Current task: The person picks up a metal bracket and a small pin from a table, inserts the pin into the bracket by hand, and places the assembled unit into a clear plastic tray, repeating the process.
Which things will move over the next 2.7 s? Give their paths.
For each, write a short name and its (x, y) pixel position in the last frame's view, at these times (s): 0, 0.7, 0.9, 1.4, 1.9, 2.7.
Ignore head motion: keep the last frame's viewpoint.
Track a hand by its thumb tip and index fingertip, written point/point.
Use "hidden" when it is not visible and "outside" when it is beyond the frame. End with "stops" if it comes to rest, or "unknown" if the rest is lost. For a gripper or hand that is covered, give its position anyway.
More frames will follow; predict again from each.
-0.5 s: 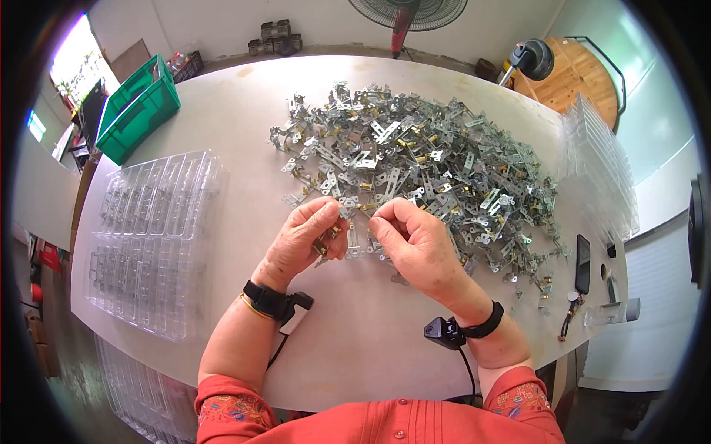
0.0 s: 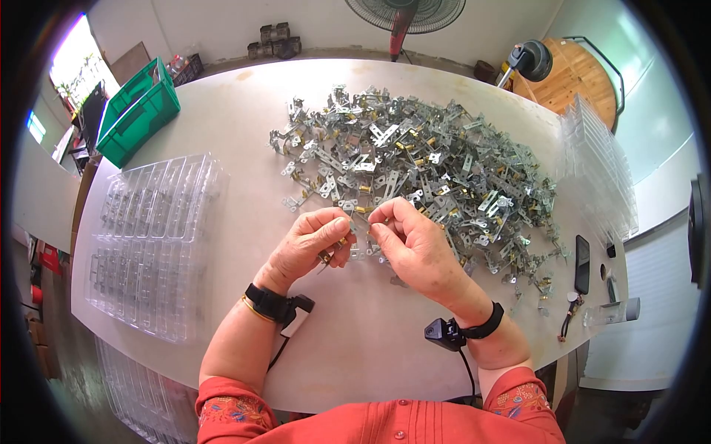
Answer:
metal bracket with brass roller: (334, 245) (359, 256) (352, 230) (349, 231) (362, 217) (353, 210)
left hand: (341, 217)/(349, 237) (363, 244)/(359, 253) (356, 226)/(354, 235) (343, 210)/(357, 223) (342, 213)/(368, 229) (345, 219)/(349, 205)
right hand: (377, 229)/(377, 226) (371, 225)/(370, 229) (379, 217)/(378, 219) (375, 222)/(376, 225) (397, 201)/(396, 207) (392, 213)/(394, 211)

